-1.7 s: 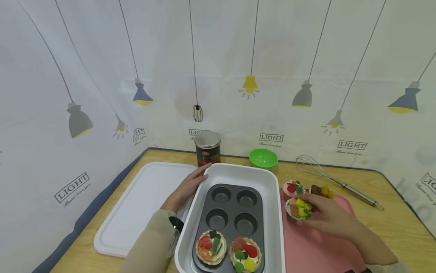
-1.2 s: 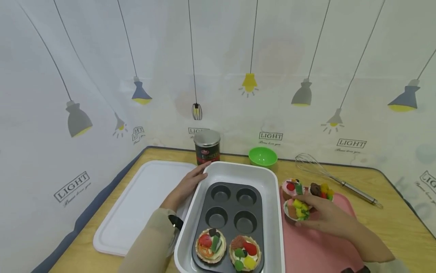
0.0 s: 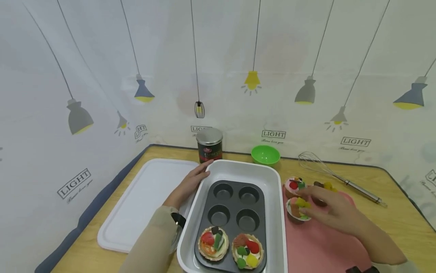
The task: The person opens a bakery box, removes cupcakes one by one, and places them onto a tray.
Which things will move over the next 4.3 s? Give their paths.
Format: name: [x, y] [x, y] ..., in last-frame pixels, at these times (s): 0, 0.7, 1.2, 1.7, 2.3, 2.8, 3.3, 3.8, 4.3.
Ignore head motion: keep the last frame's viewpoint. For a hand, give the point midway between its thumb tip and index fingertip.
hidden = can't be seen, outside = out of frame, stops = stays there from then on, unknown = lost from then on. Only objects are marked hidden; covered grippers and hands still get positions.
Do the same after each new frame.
right hand: [294, 200] [252, 213] [242, 226] [209, 239] [213, 243] stops

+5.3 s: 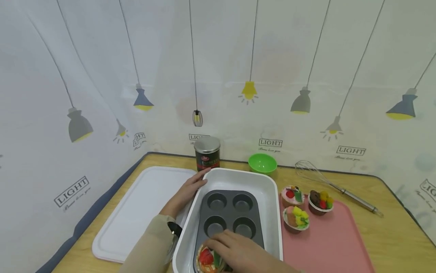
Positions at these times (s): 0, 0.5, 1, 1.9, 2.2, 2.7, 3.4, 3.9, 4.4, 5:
cream cupcake with strawberry, orange and chocolate topping: [211, 259] [210, 259] [210, 257] [293, 216] [326, 208] [331, 223] [329, 225] stops
right hand: [208, 253] [208, 253] [207, 250] [284, 210] [315, 203] [320, 216] stops

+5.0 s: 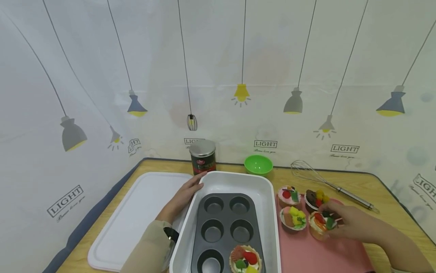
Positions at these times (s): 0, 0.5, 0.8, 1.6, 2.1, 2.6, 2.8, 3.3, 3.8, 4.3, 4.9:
right hand: [316, 218] [315, 214] [296, 215] [236, 256] stops

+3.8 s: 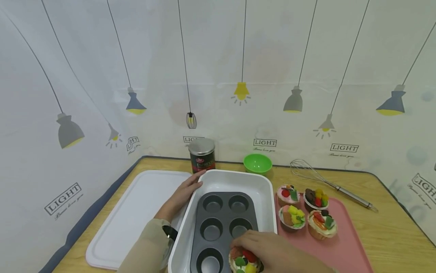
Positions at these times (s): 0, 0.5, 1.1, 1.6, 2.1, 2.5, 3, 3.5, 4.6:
cream cupcake with red, green and yellow topping: [245, 262] [246, 261] [247, 262] [247, 260] [247, 257] [249, 254] [269, 237] [294, 238] [301, 253]
right hand: [236, 256] [236, 257] [237, 257] [237, 253] [238, 250] [241, 246] [259, 232] [282, 229] [288, 245]

